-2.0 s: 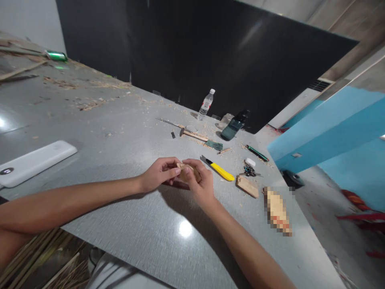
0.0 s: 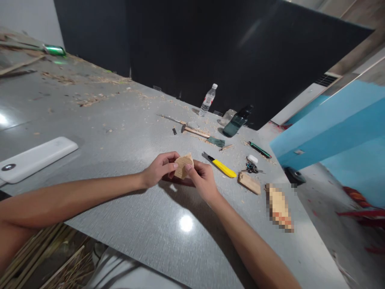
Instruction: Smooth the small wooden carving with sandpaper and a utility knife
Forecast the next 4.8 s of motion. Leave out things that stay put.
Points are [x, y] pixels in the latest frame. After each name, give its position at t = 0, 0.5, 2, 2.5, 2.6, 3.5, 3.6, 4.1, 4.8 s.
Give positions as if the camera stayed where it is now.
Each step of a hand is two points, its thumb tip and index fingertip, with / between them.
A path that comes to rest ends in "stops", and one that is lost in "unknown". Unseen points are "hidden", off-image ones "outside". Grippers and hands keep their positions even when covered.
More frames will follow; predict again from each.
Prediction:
right hand: [185, 164]/[184, 174] [178, 170]/[182, 180] [180, 166]/[184, 169] [179, 170]/[182, 169] [179, 170]/[181, 168] [178, 174]/[186, 175] [178, 174]/[186, 175] [181, 171]/[187, 174] [189, 180]/[189, 176]

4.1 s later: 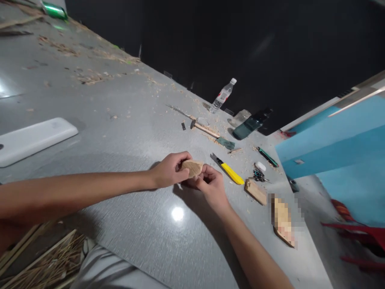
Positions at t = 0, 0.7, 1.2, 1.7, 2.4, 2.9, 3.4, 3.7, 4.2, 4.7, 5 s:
small wooden carving: [192, 169] [192, 169] [199, 172] [190, 172] [187, 175] [191, 174] [208, 190] [219, 190] [212, 201] [214, 197] [217, 195]
left hand: [189, 173]/[189, 169] [193, 173]/[190, 168] [199, 175]/[197, 173] [193, 174]/[192, 172] [192, 171]/[190, 171] [196, 176]/[191, 175] [202, 195]/[194, 185] [195, 182]/[193, 177] [196, 202]/[212, 195] [197, 200]/[211, 193] [197, 200]/[205, 197]
right hand: [192, 175]/[197, 178] [202, 187]/[199, 181] [215, 188]/[202, 181] [247, 185]/[227, 174] [277, 198]/[245, 172] [243, 192]/[221, 177] [209, 193]/[206, 189] [220, 191]/[216, 188] [216, 203]/[207, 192] [217, 197]/[210, 189] [220, 195]/[214, 189]

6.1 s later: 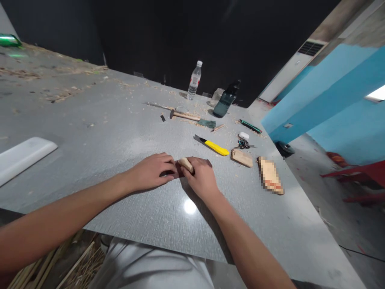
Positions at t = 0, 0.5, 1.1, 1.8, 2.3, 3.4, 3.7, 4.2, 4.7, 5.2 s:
small wooden carving: [185, 165] [184, 166] [183, 168] [190, 165] [188, 168] [197, 164] [201, 162] [197, 164] [186, 171] [184, 170]
brown sandpaper strip with green back: [179, 171] [180, 171] [189, 163] [180, 168] [178, 168] [182, 169] [183, 167] [184, 168] [185, 163] [187, 162]
right hand: [185, 167]/[183, 165] [184, 168]/[181, 168] [183, 170]/[180, 169] [190, 168]/[188, 167] [188, 169]/[185, 169] [195, 167]/[195, 168] [198, 166]/[199, 168] [195, 168]/[195, 169] [187, 172]/[186, 172] [184, 171]/[182, 171]

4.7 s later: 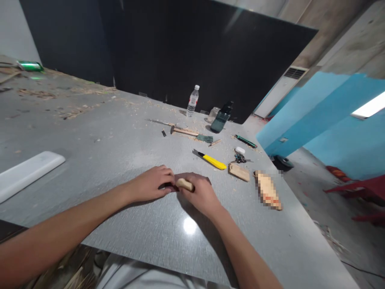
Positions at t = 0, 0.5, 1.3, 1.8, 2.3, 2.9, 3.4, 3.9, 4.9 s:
small wooden carving: [185, 185] [183, 183] [183, 181] [196, 176] [193, 176] [186, 182] [189, 180] [196, 175] [178, 193]
brown sandpaper strip with green back: [183, 177] [185, 176] [176, 182] [181, 183] [179, 182] [177, 183] [178, 183] [188, 171] [167, 195]
right hand: [186, 186]/[185, 185] [183, 185]/[181, 185] [185, 184]/[184, 184] [191, 180]/[193, 183] [190, 180]/[191, 182] [186, 185]/[186, 185] [186, 183]/[188, 183] [193, 177]/[196, 181] [176, 196]/[176, 197]

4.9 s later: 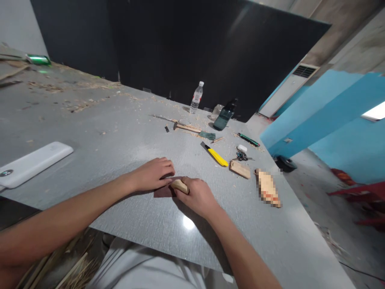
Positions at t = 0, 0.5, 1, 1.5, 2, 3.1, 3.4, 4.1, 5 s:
small wooden carving: [180, 186] [188, 179] [190, 176] [191, 172] [188, 175] [185, 174] [186, 174] [184, 177] [191, 175]
brown sandpaper strip with green back: [168, 188] [174, 182] [175, 178] [176, 169] [177, 168] [188, 166] [191, 166] [192, 168] [182, 165]
left hand: [173, 181]/[173, 179] [172, 187]/[171, 176] [171, 184]/[172, 173] [170, 173]/[173, 161] [171, 173]/[172, 168] [179, 177]/[183, 170] [178, 176]/[184, 170] [175, 175]/[186, 170] [167, 168]/[178, 163]
right hand: [178, 189]/[177, 190] [187, 182]/[188, 184] [187, 177]/[189, 181] [186, 174]/[187, 176] [184, 176]/[183, 173] [182, 177]/[182, 173] [184, 176]/[183, 173] [182, 180]/[183, 180] [188, 177]/[191, 181]

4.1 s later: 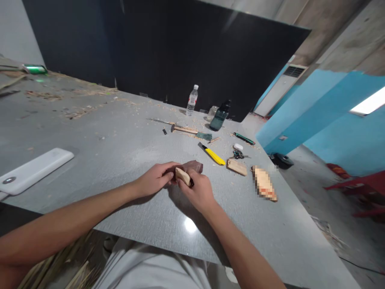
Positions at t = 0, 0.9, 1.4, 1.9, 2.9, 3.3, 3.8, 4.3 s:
small wooden carving: [183, 177] [190, 174] [197, 168] [195, 165] [202, 164] [188, 168] [192, 168] [194, 167]
brown sandpaper strip with green back: [191, 167] [181, 165] [179, 173] [178, 173] [181, 173] [177, 174] stops
left hand: [175, 174]/[185, 169] [166, 169]/[177, 163] [161, 178]/[173, 175] [166, 174]/[167, 174] [167, 176]/[167, 175] [167, 176]/[166, 175] [166, 175]/[167, 174] [165, 165]/[170, 163]
right hand: [181, 179]/[182, 179] [187, 176]/[190, 180] [193, 170]/[197, 174] [190, 166]/[193, 166] [198, 163]/[201, 165] [189, 166]/[192, 167] stops

